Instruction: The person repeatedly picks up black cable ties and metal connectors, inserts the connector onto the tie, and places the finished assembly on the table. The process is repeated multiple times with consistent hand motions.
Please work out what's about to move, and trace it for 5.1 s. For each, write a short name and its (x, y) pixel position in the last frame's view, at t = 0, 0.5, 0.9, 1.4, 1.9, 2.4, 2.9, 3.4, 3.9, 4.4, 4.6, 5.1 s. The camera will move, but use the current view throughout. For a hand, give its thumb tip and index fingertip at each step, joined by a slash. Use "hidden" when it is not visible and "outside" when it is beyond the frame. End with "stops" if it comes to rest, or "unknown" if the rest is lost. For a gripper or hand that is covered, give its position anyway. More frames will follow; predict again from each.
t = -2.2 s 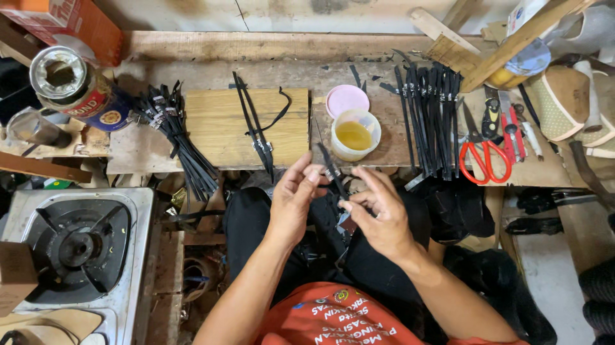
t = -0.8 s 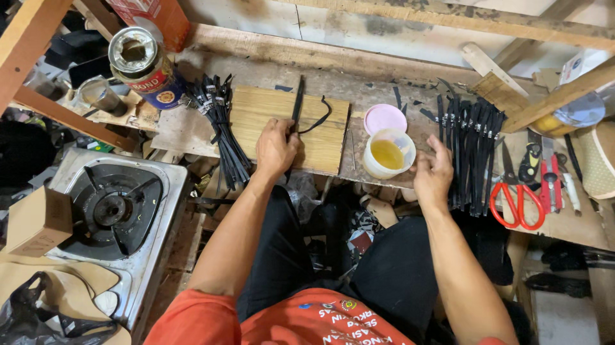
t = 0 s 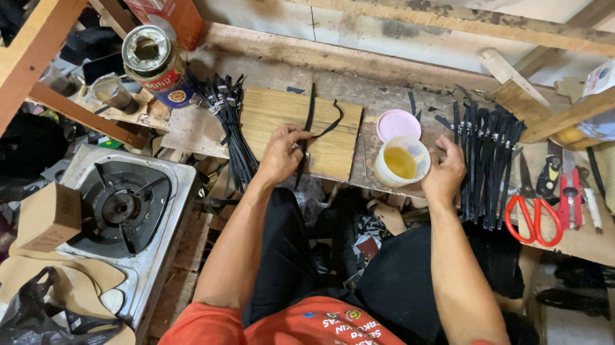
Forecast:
black strap with metal buckle: (307, 134) (307, 133) (309, 144) (319, 182) (324, 182) (322, 279) (313, 275) (299, 288) (291, 272) (292, 285) (294, 281) (324, 274)
left hand: (297, 151)/(310, 134) (308, 154)/(312, 148) (301, 177)/(324, 155) (322, 182)/(329, 174) (321, 146)/(320, 137) (328, 241)/(333, 245) (320, 249)/(321, 230) (314, 262)/(310, 259) (301, 249)/(306, 231) (302, 265)/(310, 249) (304, 260)/(308, 251) (331, 264)/(332, 251)
right hand: (432, 147)/(441, 133) (429, 148)/(437, 136) (433, 153)/(443, 136) (437, 154)/(442, 142) (436, 156)/(442, 144) (433, 158)/(436, 149) (425, 159)/(430, 152) (419, 160)/(424, 148) (371, 194)/(388, 180) (372, 204)/(390, 190) (385, 196)/(401, 197) (341, 252)/(347, 219)

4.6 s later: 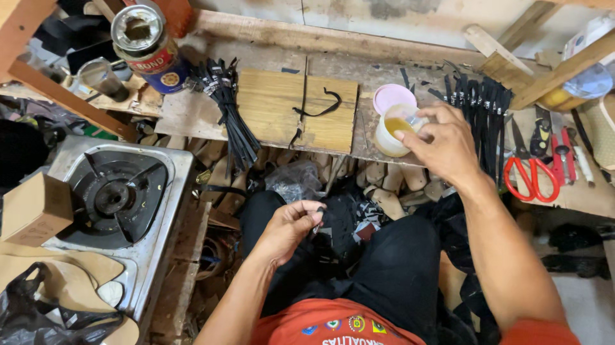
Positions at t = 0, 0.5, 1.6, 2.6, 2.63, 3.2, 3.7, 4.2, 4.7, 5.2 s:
black strap with metal buckle: (313, 235) (345, 222) (338, 226) (341, 219) (342, 219) (342, 198) (339, 201) (325, 180) (337, 170) (332, 167)
left hand: (319, 217)/(322, 209) (348, 218)/(348, 205) (346, 214)/(351, 194) (339, 222)/(351, 199) (339, 220)/(350, 198) (337, 195)/(334, 174) (342, 221)/(351, 217) (329, 190)/(339, 180) (338, 181)/(349, 173) (335, 175)/(346, 172)
right hand: (401, 139)/(416, 140) (360, 200)/(363, 167) (361, 206)/(349, 194) (366, 198)/(356, 185) (365, 197)/(357, 183) (345, 211)/(362, 176) (374, 162)/(384, 142) (392, 154)/(401, 149) (359, 221)/(343, 205) (358, 224)/(345, 220)

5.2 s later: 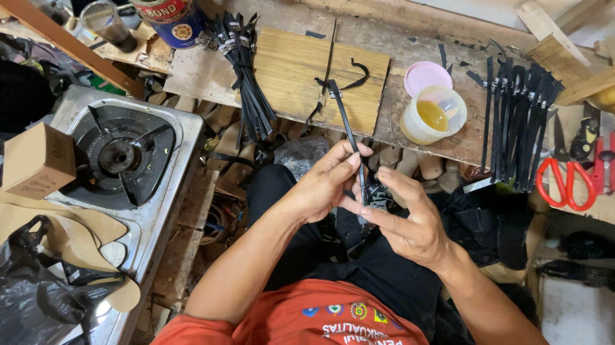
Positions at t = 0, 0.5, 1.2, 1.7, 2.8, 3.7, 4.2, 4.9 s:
black strap with metal buckle: (355, 149) (356, 151) (538, 109) hidden hidden hidden hidden hidden
black strap with metal buckle: (327, 74) (327, 74) (327, 74) (327, 74) (324, 129) (342, 202) (352, 215) (346, 222)
left hand: (357, 158)/(369, 155) (359, 167)/(371, 165) (374, 201)/(381, 196) (350, 153)/(342, 132) (327, 170)/(334, 148) (350, 193)/(353, 177) (368, 200)/(372, 180) (362, 204)/(366, 179)
right hand: (376, 214)/(363, 209) (395, 194)/(395, 185) (536, 113)/(563, 92) (499, 149)/(518, 126) (417, 158)/(424, 136) (427, 130)/(439, 127) (384, 189)/(378, 171) (416, 157)/(415, 138)

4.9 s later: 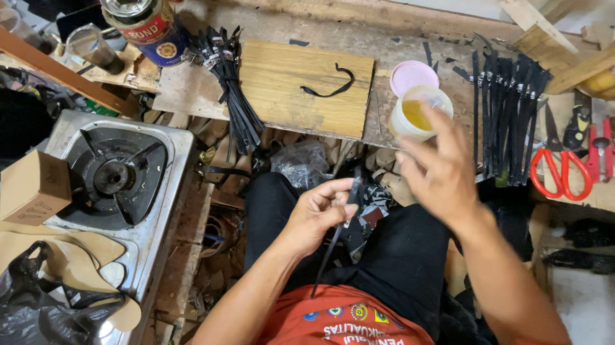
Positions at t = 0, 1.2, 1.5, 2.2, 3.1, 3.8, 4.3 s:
black strap with metal buckle: (339, 228) (342, 231) (338, 235) (336, 233) (339, 232) (374, 181) (345, 175)
left hand: (352, 210)/(355, 185) (357, 212)/(364, 181) (352, 222)/(364, 186) (349, 221)/(358, 186) (353, 222)/(362, 186) (362, 218)/(366, 205) (349, 198)/(358, 187)
right hand: (402, 160)/(400, 141) (378, 194)/(361, 187) (381, 186)/(365, 182) (382, 185)/(366, 174) (385, 181)/(368, 164) (377, 185)/(423, 135) (393, 139)/(406, 111)

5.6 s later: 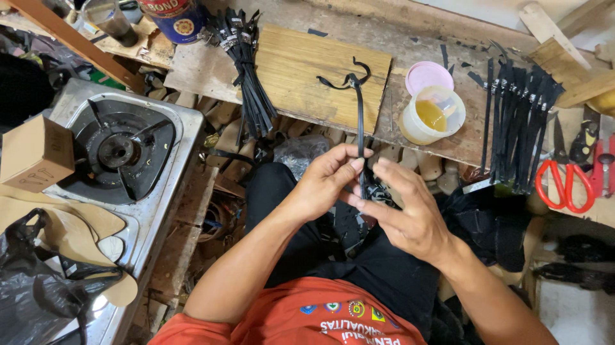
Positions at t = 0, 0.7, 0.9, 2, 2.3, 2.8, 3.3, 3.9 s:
black strap with metal buckle: (360, 144) (360, 149) (357, 146) (559, 114) hidden hidden hidden hidden
round pink plastic lid: (430, 80) (430, 80) (430, 80) (430, 80) (430, 80) (430, 80) (430, 80) (396, 67)
left hand: (360, 163)/(371, 155) (357, 166)/(368, 161) (356, 165)/(366, 160) (382, 213)/(385, 206) (364, 209)/(368, 202) (353, 212)/(356, 206) (355, 225)/(359, 220) (339, 211)/(342, 206)
right hand: (378, 209)/(362, 201) (385, 189)/(360, 184) (384, 195)/(359, 193) (555, 117)/(589, 92) (543, 131)/(566, 102) (495, 128)/(493, 101) (456, 81)/(471, 59) (426, 55)/(435, 28)

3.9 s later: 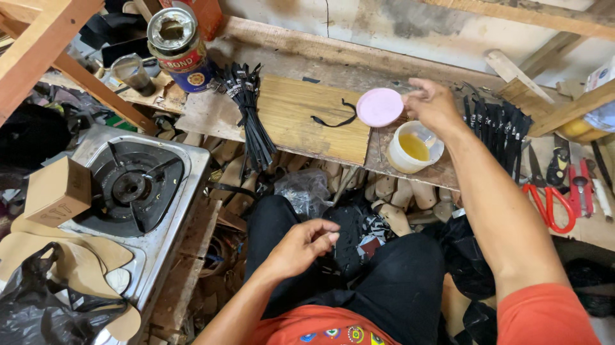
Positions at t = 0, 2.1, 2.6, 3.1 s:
left hand: (334, 238)/(337, 234) (339, 126)/(338, 119) (341, 120)/(340, 115) (342, 122)/(340, 117)

